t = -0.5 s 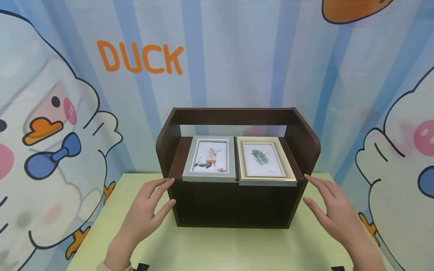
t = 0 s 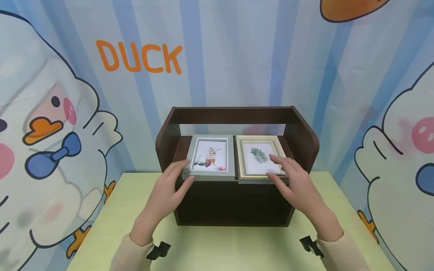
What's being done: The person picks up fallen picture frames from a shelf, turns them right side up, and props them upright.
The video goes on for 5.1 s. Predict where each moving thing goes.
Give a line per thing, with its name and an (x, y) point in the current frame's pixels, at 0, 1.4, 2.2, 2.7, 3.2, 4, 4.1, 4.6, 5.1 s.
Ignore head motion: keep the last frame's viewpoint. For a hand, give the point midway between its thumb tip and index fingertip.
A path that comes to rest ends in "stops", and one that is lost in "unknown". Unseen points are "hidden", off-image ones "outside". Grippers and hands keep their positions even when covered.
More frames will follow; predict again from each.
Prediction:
gray picture frame with flower print: (210, 156) (210, 156) (211, 156) (211, 153) (209, 147) (209, 140) (209, 138) stops
left hand: (194, 168) (193, 151) (191, 151) (190, 151) (188, 146) (188, 142) stops
right hand: (265, 165) (230, 156) (230, 156) (230, 155) (229, 150) (229, 143) (229, 142) (230, 138) (229, 138)

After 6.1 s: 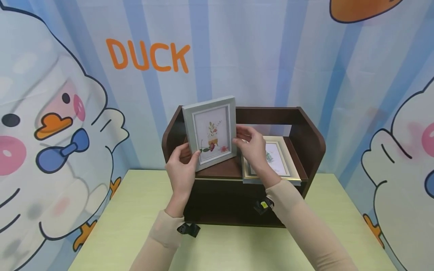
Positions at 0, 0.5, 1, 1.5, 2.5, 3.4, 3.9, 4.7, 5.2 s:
gray picture frame with flower print: (212, 133) (212, 133) (215, 132) (215, 129) (217, 130) (222, 132) (221, 132) (218, 133) (213, 134)
left hand: (197, 146) (201, 148) (206, 150) (210, 151) (214, 151) (222, 155) (213, 156) (197, 153) (194, 154)
right hand: (233, 132) (235, 127) (237, 119) (233, 112) (218, 113) (222, 115) (220, 114) (212, 116) (202, 117)

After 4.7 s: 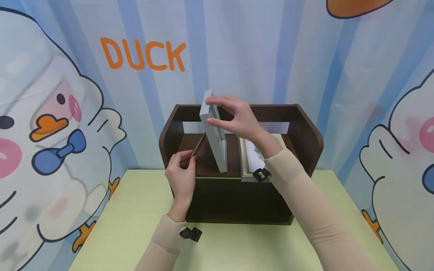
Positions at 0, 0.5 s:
right hand: (208, 114) (199, 116)

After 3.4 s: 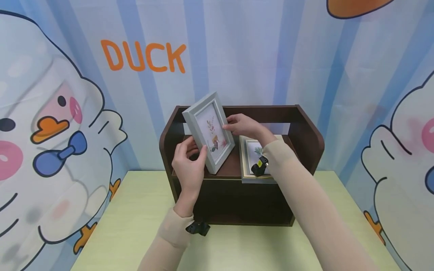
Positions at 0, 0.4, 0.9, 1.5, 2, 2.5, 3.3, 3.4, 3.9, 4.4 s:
gray picture frame with flower print: (210, 132) (211, 132) (211, 131) (208, 132) (204, 133) stops
left hand: (203, 140) (197, 141) (193, 139) (189, 138) (186, 138) (185, 139) (222, 140) (229, 143) (242, 156) (245, 159)
right hand: (222, 125) (228, 128) (232, 132) (231, 137) (227, 140) (225, 139) (262, 139) (267, 140) (279, 148) (278, 155)

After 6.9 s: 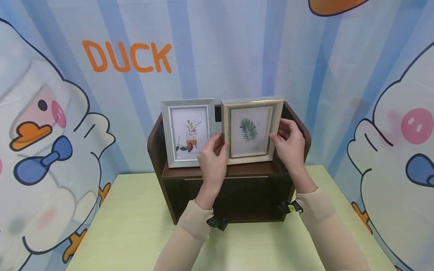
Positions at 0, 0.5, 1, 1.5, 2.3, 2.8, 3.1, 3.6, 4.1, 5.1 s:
left hand: (225, 137) (226, 137) (226, 138) (230, 141) (235, 144) (238, 144) (241, 144) (242, 144) (243, 145) (256, 149)
right hand: (269, 127) (270, 127) (272, 123) (272, 118) (270, 109) (268, 105) (269, 101) (254, 101) (247, 110) (256, 110)

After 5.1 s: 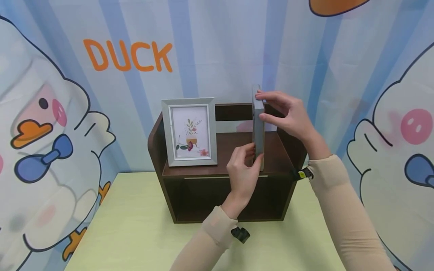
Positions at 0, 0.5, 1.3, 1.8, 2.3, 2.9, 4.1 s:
left hand: (256, 148) (260, 149) (252, 153) (243, 152) (232, 151) (228, 151) (252, 135)
right hand: (256, 109) (259, 109) (258, 109) (252, 110) (245, 112) (239, 113) (248, 117)

